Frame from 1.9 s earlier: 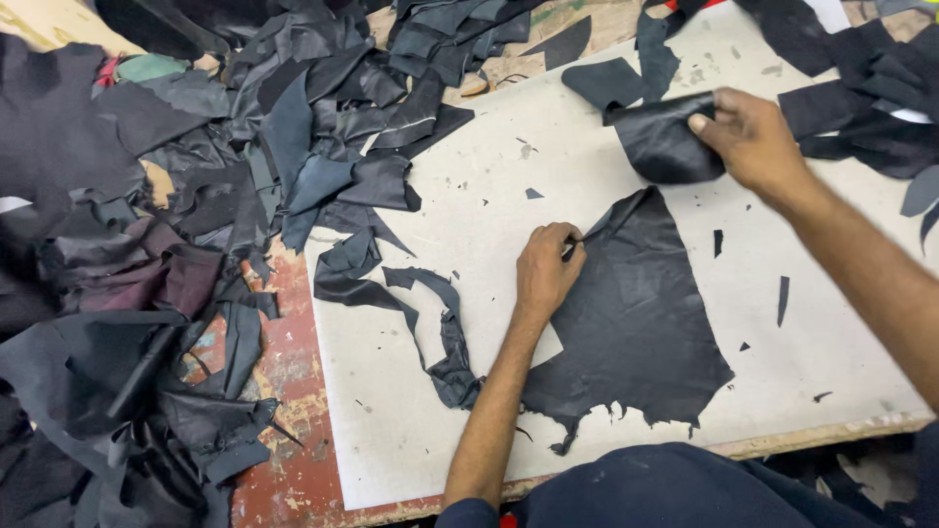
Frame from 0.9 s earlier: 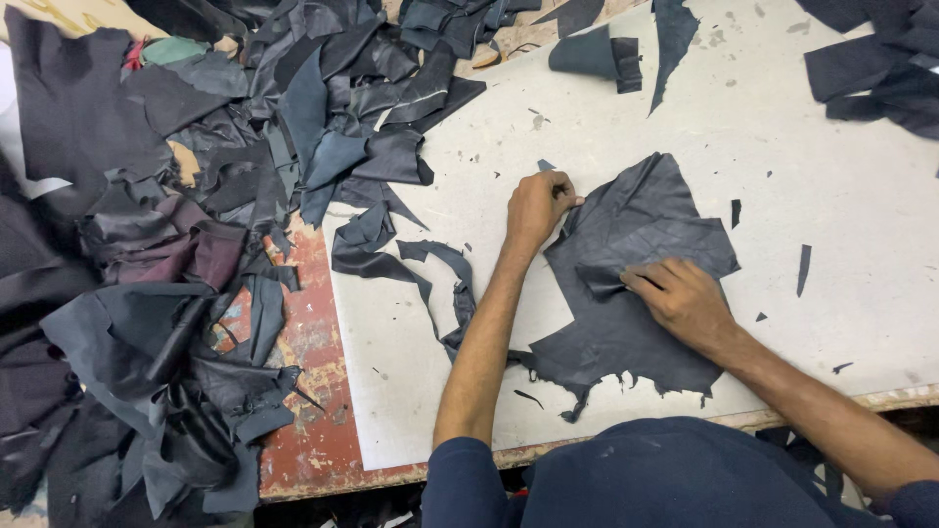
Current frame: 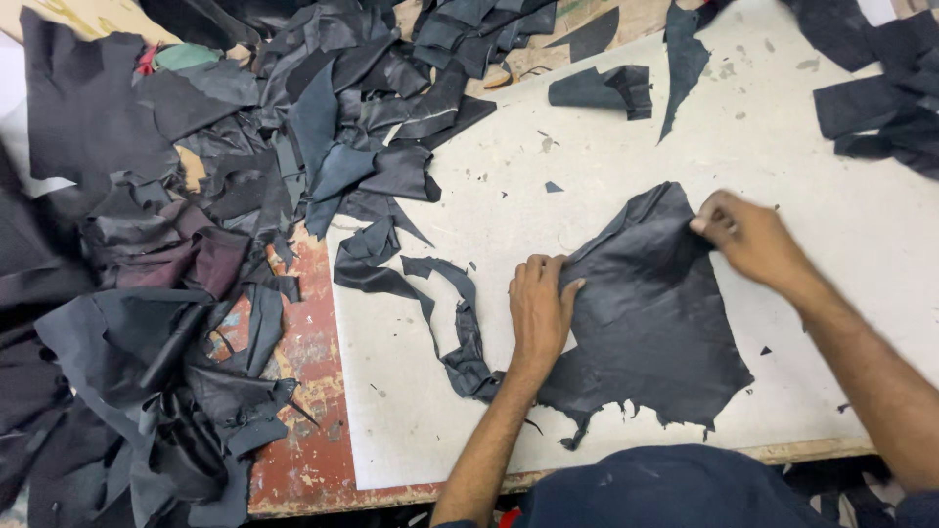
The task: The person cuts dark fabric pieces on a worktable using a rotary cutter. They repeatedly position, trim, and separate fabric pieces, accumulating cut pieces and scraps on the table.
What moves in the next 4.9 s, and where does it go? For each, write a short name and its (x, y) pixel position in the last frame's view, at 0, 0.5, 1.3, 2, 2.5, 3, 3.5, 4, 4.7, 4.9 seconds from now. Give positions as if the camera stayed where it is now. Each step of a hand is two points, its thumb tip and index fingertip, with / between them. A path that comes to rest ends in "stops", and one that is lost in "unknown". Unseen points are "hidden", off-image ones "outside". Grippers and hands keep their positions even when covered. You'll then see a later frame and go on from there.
glossy black leather panel: (646, 252) (754, 129) stops
dark teal-backed leather panel: (602, 89) (587, 79) (668, 314) (644, 292) (642, 282) (630, 283) stops
light blue cutting knife: hidden hidden hidden hidden hidden hidden hidden outside (720, 261) (695, 244)
left hand: (579, 285)/(566, 264) (653, 328)/(639, 263) (645, 326)/(635, 307) (668, 312)/(651, 272) (672, 302)/(652, 257) (687, 316)/(671, 267) (777, 425)/(792, 400) (651, 255)/(644, 232) (669, 269)/(662, 229) (677, 270)/(669, 228)
right hand: (697, 223)/(708, 217) (606, 127)/(616, 92) (696, 317)/(732, 275) (685, 286)/(681, 268) (725, 287)/(701, 265) (770, 279)/(752, 264) (914, 317)/(895, 301) outside (726, 273)/(724, 245) (694, 255)/(690, 226)

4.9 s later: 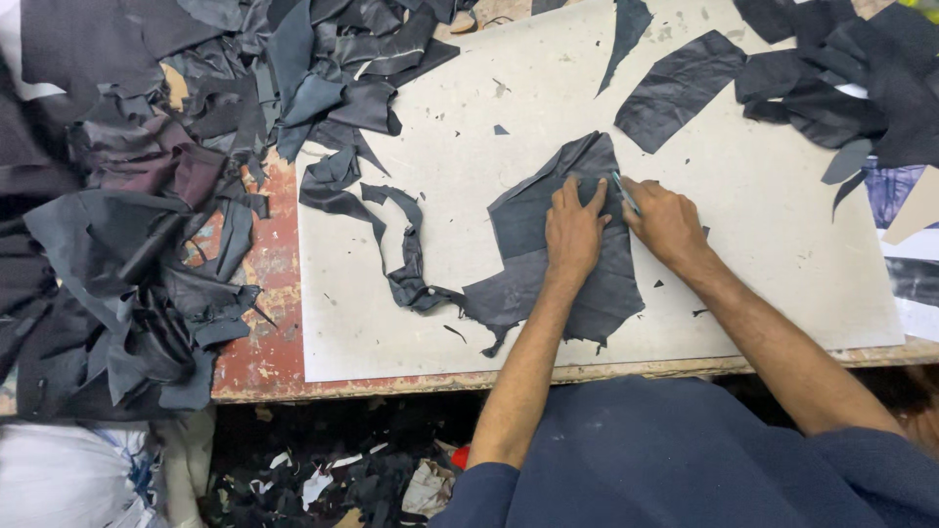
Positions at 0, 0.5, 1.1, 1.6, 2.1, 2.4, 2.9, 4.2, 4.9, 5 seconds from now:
light blue cutting knife: (627, 197) (629, 205) (680, 173) (569, 174) (664, 182) (625, 148) (531, 188) (628, 106) (525, 183) (528, 185)
narrow tapered leather strip: hidden hidden hidden hidden hidden (570, 159) (586, 154) (560, 150) (570, 136) (570, 136)
left hand: (609, 220)/(604, 180) (617, 222)/(609, 175) (595, 221)/(581, 191) (594, 222)/(554, 190) (594, 224)/(544, 186) (571, 228)/(550, 201) (556, 238)/(527, 216) (556, 236)/(533, 206) stops
right hand: (624, 207)/(624, 179) (629, 219)/(625, 192) (678, 193)/(673, 170) (589, 183)/(560, 171) (681, 193)/(642, 174) (651, 166)/(628, 156) (533, 198)/(515, 195) (621, 130)/(596, 114) (533, 204)/(505, 193) (538, 196)/(514, 188)

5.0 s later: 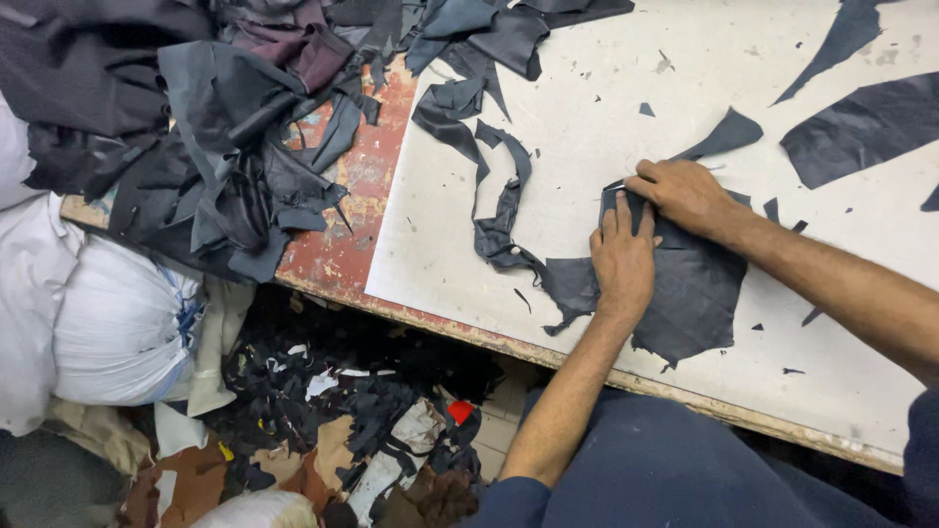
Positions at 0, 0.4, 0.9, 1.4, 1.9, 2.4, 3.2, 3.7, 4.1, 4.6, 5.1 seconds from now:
dark teal-backed leather panel: (675, 220) (675, 220) (675, 220) (675, 220) (673, 217) (688, 143) (687, 138) (659, 278) (669, 274) (678, 273) (659, 287)
light blue cutting knife: (648, 177) (788, 112) (648, 242) (674, 249) (797, 207) (720, 112) (679, 167) (717, 305) (719, 322) (726, 336) (717, 353)
angular black leather panel: hidden hidden hidden hidden hidden (673, 149) (700, 120) (685, 131) stops
narrow tapered leather strip: (719, 139) (687, 131) (700, 88) stops
left hand: (660, 239)/(647, 204) (639, 223)/(651, 199) (600, 232)/(644, 203) (596, 233)/(642, 206) (604, 207)/(613, 179) (611, 149)/(599, 139) (641, 151)/(654, 126) (568, 284)/(592, 271) (586, 245)/(585, 225) (646, 276)/(669, 231) (592, 257)/(601, 260)
right hand: (655, 193)/(632, 176) (780, 151)/(753, 123) (633, 254)/(617, 237) (678, 263)/(659, 246) (803, 225)/(805, 205) (714, 138)/(730, 121) (713, 160)/(699, 153) (722, 305)/(699, 294) (725, 314)/(705, 303) (737, 329)/(715, 310) (741, 350)/(716, 311)

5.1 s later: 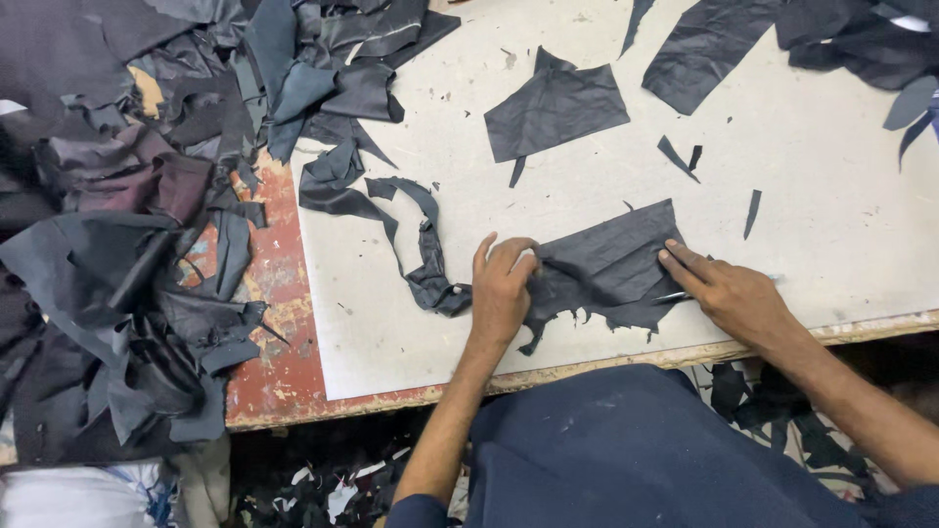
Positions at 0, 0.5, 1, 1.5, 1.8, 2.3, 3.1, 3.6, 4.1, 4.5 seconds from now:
dark teal-backed leather panel: (605, 261) (605, 259) (598, 256) (601, 255) (602, 251) (607, 253) (607, 253) (607, 253) (607, 253) (611, 239)
light blue cutting knife: (687, 295) (671, 304) (662, 300) (657, 299) (655, 301) (716, 295) (671, 218) (715, 298) (624, 291) (619, 286)
left hand: (532, 260)/(542, 259) (586, 309)/(576, 274) (540, 266)/(529, 257) (543, 261)/(533, 257) (540, 265)/(539, 244) (650, 276)/(654, 227) (659, 278)/(659, 214) (662, 279)/(658, 207) (553, 270)/(593, 253) (562, 263)/(589, 256)
right hand: (705, 282)/(666, 256) (714, 307)/(674, 261) (703, 315)/(670, 261) (695, 317)/(663, 258) (693, 317)/(662, 260) (706, 300)/(706, 264) (678, 227)/(689, 234) (726, 319)/(740, 320) (612, 294)/(591, 287) (580, 302)/(564, 290)

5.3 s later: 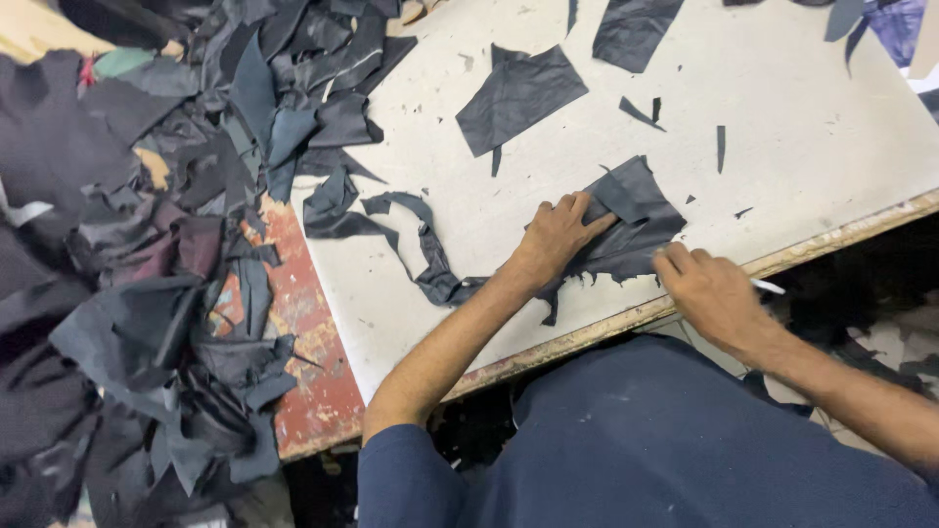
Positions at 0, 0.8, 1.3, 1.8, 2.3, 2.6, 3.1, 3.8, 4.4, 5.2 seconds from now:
dark teal-backed leather panel: (613, 199) (608, 206) (604, 206) (604, 206) (605, 213) (609, 216) (614, 212) (622, 201) (618, 204) (594, 210)
light blue cutting knife: (719, 274) (670, 197) (779, 149) (664, 209) (667, 244) (669, 245) (576, 273) (574, 307) (723, 287) (691, 208)
left hand: (566, 236)/(611, 213) (594, 271)/(648, 193) (558, 256)/(653, 195) (593, 255)/(655, 188) (580, 248)/(621, 220) (559, 231)/(601, 216) (560, 235)/(610, 208) (576, 224)/(610, 200) (604, 217)/(608, 215) (596, 252)/(625, 212)
right hand: (689, 274)/(675, 255) (658, 263)/(636, 254) (751, 185)/(734, 175) (682, 224)/(678, 196) (677, 251)/(667, 212) (678, 249)/(668, 209) (615, 284)/(603, 248) (605, 315)/(592, 285) (732, 291)/(740, 272) (661, 226)/(656, 195)

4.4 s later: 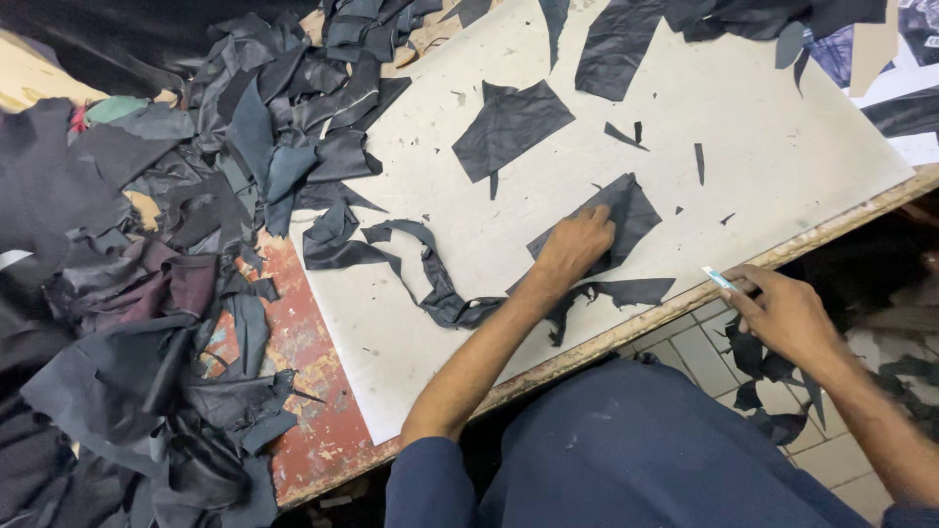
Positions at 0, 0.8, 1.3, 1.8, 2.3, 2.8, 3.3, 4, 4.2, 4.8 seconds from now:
glossy black leather panel: (619, 44) (619, 44) (619, 44) (619, 44) (619, 44) (619, 44) (607, 60) (615, 128) (616, 170) (597, 189)
dark teal-backed leather panel: (609, 220) (588, 226) (594, 224) (594, 224) (594, 224) (611, 225) (535, 135) (546, 131) (561, 129) (603, 196)
large ragged black leather piece: (605, 239) (605, 239) (605, 239) (605, 239) (605, 239) (617, 234) (540, 141) (553, 138) (575, 158) (604, 198)
light blue cutting knife: (723, 282) (689, 208) (662, 206) (681, 179) (688, 152) (741, 66) (710, 72) stops
angular black leather panel: (512, 129) (512, 129) (512, 129) (512, 129) (512, 129) (512, 129) (505, 119) (548, 135) (573, 153) (600, 194)
left hand: (596, 234)/(599, 232) (592, 267)/(617, 227) (623, 274)/(618, 234) (629, 264)/(623, 234) (632, 268)/(628, 230) (584, 244)/(583, 222) (536, 152)/(526, 126) (530, 168)/(530, 159) (557, 173)/(550, 157) (625, 256)/(622, 226)
right hand: (724, 294)/(728, 277) (652, 237)/(644, 210) (669, 253)/(648, 222) (696, 235)/(672, 225) (681, 229)/(654, 231) (717, 111)/(681, 104) (604, 50)/(591, 29) (625, 132)/(627, 127) (629, 180)/(628, 177) (617, 203)/(613, 218)

